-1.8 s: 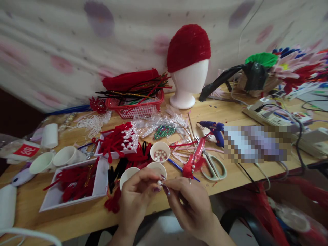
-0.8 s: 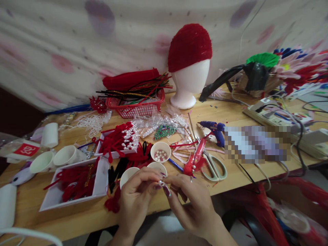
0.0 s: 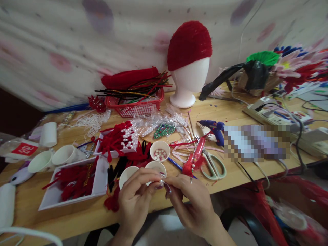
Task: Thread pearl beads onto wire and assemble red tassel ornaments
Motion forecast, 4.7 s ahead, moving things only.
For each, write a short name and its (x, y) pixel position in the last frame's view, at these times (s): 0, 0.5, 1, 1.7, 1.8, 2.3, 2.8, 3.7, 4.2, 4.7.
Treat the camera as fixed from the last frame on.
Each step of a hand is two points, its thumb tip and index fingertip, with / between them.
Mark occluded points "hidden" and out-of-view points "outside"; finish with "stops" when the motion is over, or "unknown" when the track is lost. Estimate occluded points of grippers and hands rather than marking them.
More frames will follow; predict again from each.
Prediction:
white pearl bead: (161, 182) (161, 183) (162, 185) (164, 185) (164, 186) (163, 186) (161, 187) (182, 217) (186, 205) (183, 193)
left hand: (160, 181)/(161, 182) (162, 183)/(161, 184) (163, 184)/(162, 185) (163, 184)/(163, 186) (163, 185)/(163, 184) (163, 185)/(162, 184) (163, 190)/(161, 184) (186, 216)/(183, 215) (190, 204)/(185, 202) (187, 190)/(183, 190)
right hand: (172, 186)/(162, 186) (171, 188)/(159, 187) (170, 190)/(160, 190) (173, 189)/(162, 191) (174, 189)/(163, 191) (172, 190)/(161, 190) (172, 190)/(163, 193) (221, 150)/(218, 149) (215, 145)/(209, 144) (231, 180)/(217, 166)

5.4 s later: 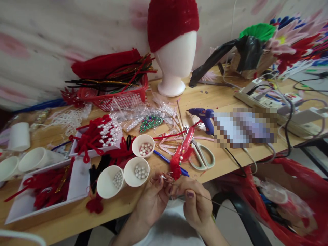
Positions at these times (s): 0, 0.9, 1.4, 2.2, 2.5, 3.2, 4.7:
thin metal wire: (206, 198) (206, 195) (205, 198) (202, 199) (204, 197) (202, 190) (198, 183)
right hand: (189, 190)/(175, 196) (185, 185)/(174, 191) (184, 186)/(171, 192) (183, 186)/(170, 192) (184, 184)/(172, 192) (194, 185)/(181, 191) (185, 178)/(175, 189)

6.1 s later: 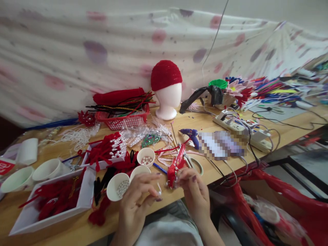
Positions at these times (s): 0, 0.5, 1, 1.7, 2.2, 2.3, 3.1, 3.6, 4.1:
white pearl bead: (159, 193) (168, 183) hidden hidden hidden hidden hidden hidden hidden
left hand: (156, 191)/(155, 198) (165, 183)/(164, 186) (153, 169)/(148, 175) (106, 140)/(106, 143) (143, 160)/(139, 164) (154, 168)/(149, 173) (103, 184)/(113, 182) (121, 184)/(127, 190) (119, 185)/(130, 189)
right hand: (191, 176)/(180, 183) (173, 181)/(169, 176) (171, 168)/(167, 179) (176, 149)/(169, 160) (186, 148)/(179, 143) (182, 151)/(176, 145) (153, 182)/(151, 192) (195, 144)/(198, 147) (191, 144)/(194, 145)

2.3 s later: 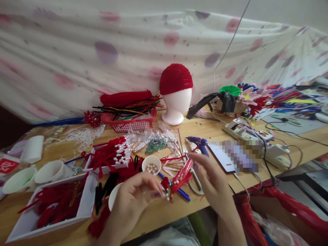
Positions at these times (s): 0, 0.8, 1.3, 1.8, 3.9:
left hand: (163, 187)/(158, 192) (106, 196)/(116, 193) (123, 194)/(130, 201) (121, 195)/(133, 201) (50, 199)/(66, 189)
right hand: (193, 165)/(185, 157) (159, 199)/(157, 210) (207, 159)/(209, 160) (202, 158)/(205, 158) (174, 156)/(179, 156)

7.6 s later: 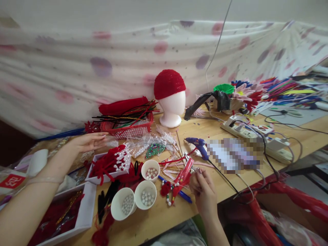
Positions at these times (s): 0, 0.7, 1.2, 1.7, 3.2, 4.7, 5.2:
small clear bag of white pearls: (116, 139) (151, 131) (177, 177) (171, 184) (184, 190) (177, 180) (177, 167)
right hand: (196, 169)/(196, 177) (173, 173)/(178, 161) (179, 173)/(180, 181) (174, 181)/(174, 186) (185, 187)/(183, 190) (185, 167)/(185, 181) (184, 159)/(185, 171)

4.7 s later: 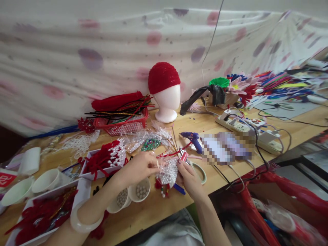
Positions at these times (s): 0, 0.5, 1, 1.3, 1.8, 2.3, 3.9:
red tassel ornament with beads: (170, 181) (170, 181) (170, 181) (170, 181) (165, 175) (166, 183) (151, 170)
small clear bag of white pearls: (168, 172) (169, 159) (162, 147) (157, 144) stops
left hand: (161, 168)/(165, 171) (161, 157)/(161, 161) (153, 145)/(154, 146) (149, 139)/(151, 141) (157, 137)/(158, 140) (174, 159)/(175, 165) (142, 164)/(145, 169)
right hand: (177, 159)/(178, 173) (178, 152)/(179, 164) (188, 156)/(185, 162) (189, 149)/(186, 157) (175, 121)/(175, 127) (177, 87)/(180, 91) (147, 179)/(147, 192)

